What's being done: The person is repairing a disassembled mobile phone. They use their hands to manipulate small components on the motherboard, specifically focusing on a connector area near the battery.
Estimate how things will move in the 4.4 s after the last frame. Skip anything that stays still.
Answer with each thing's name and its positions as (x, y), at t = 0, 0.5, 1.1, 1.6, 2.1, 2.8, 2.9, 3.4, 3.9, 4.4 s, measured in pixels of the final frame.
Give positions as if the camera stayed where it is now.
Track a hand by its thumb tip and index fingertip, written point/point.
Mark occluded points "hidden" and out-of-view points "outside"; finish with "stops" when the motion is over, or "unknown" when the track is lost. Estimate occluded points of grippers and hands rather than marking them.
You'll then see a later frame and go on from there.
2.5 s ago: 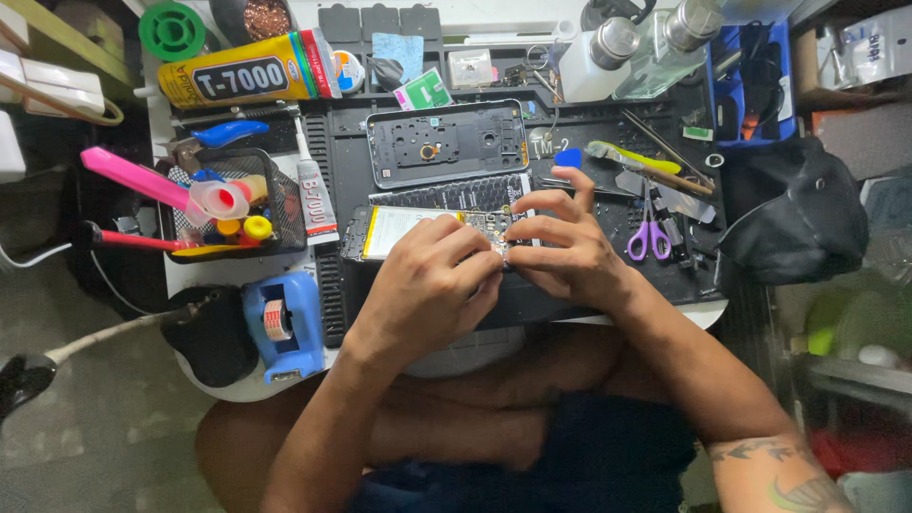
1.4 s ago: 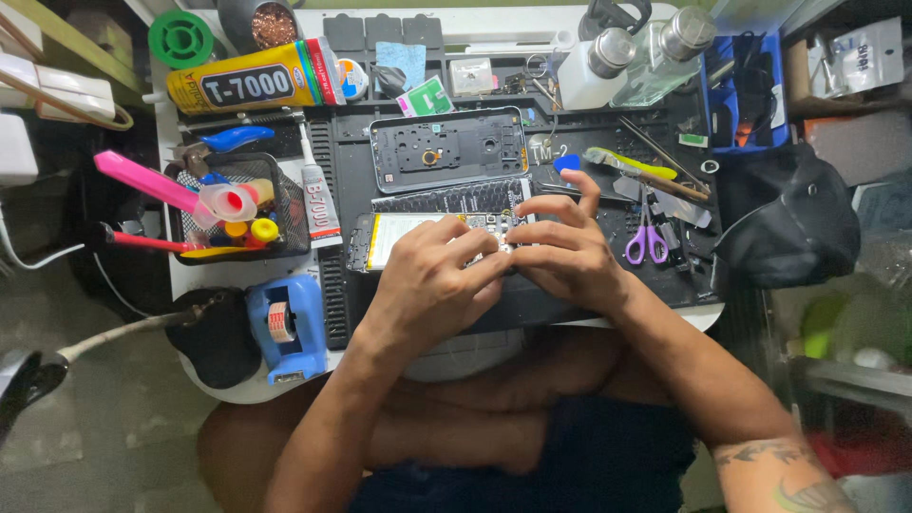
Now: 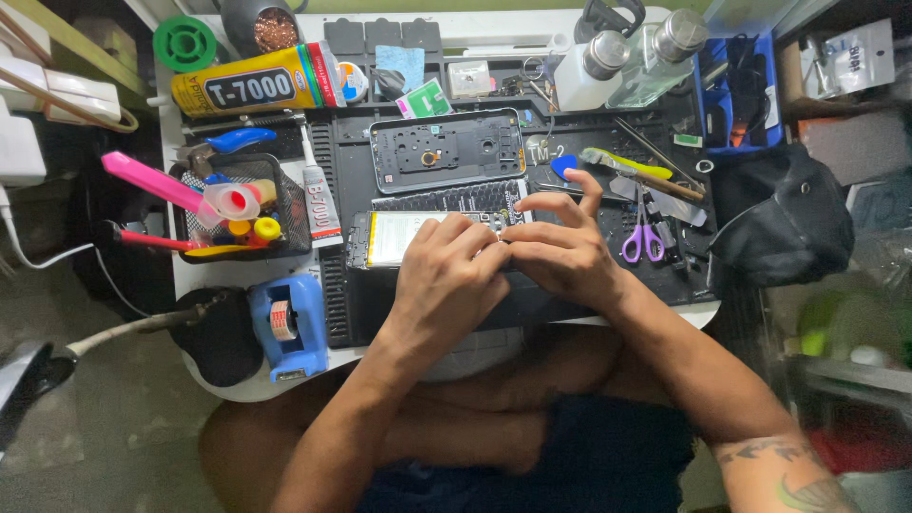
left hand: (498, 265)/(501, 258) (492, 262)/(496, 257) (478, 266)/(488, 249) (477, 262)/(488, 251) (483, 258)/(487, 249) (489, 262)/(493, 252) (489, 264)/(494, 252) stops

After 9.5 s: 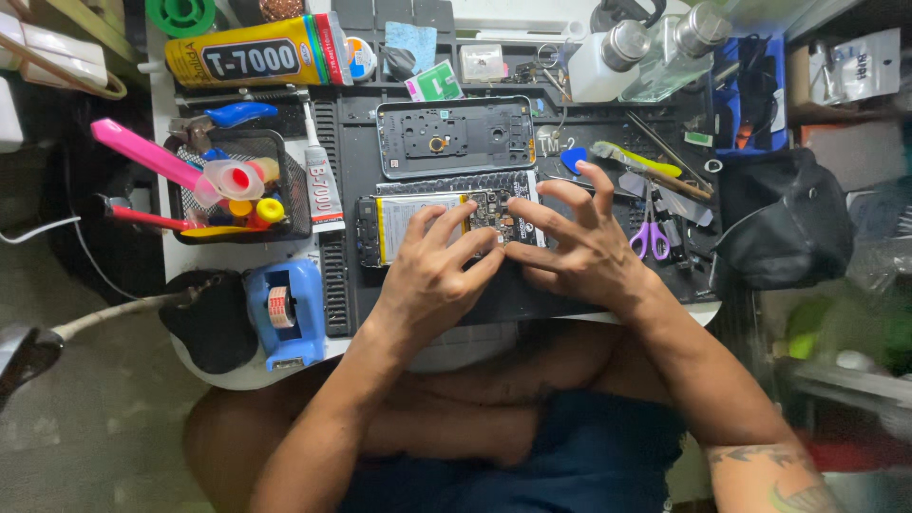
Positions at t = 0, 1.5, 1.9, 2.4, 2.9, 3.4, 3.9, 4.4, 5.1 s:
left hand: (490, 259)/(503, 251) (501, 247)/(490, 240) (510, 246)/(492, 232) (511, 226)/(498, 223) (512, 244)/(521, 242) (509, 252)/(524, 245) (505, 250)/(523, 245) (510, 257)/(524, 244) (493, 240)/(496, 237)
right hand: (523, 244)/(509, 249) (506, 253)/(503, 232) (523, 226)/(509, 213) (520, 199)/(509, 204) (531, 223)/(518, 226) (531, 227)/(526, 229) (528, 237)/(527, 233) stops

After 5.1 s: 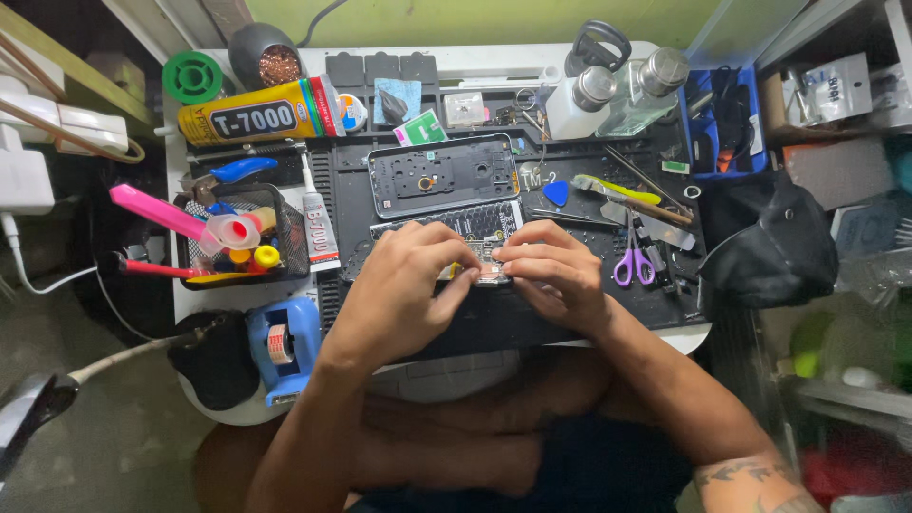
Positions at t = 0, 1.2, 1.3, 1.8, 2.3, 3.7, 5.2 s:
left hand: (473, 275)/(476, 272) (479, 275)/(475, 277) (478, 273)/(474, 277) (480, 266)/(483, 272) (478, 267)/(487, 272) (482, 265)/(495, 270) (471, 259)/(485, 257)

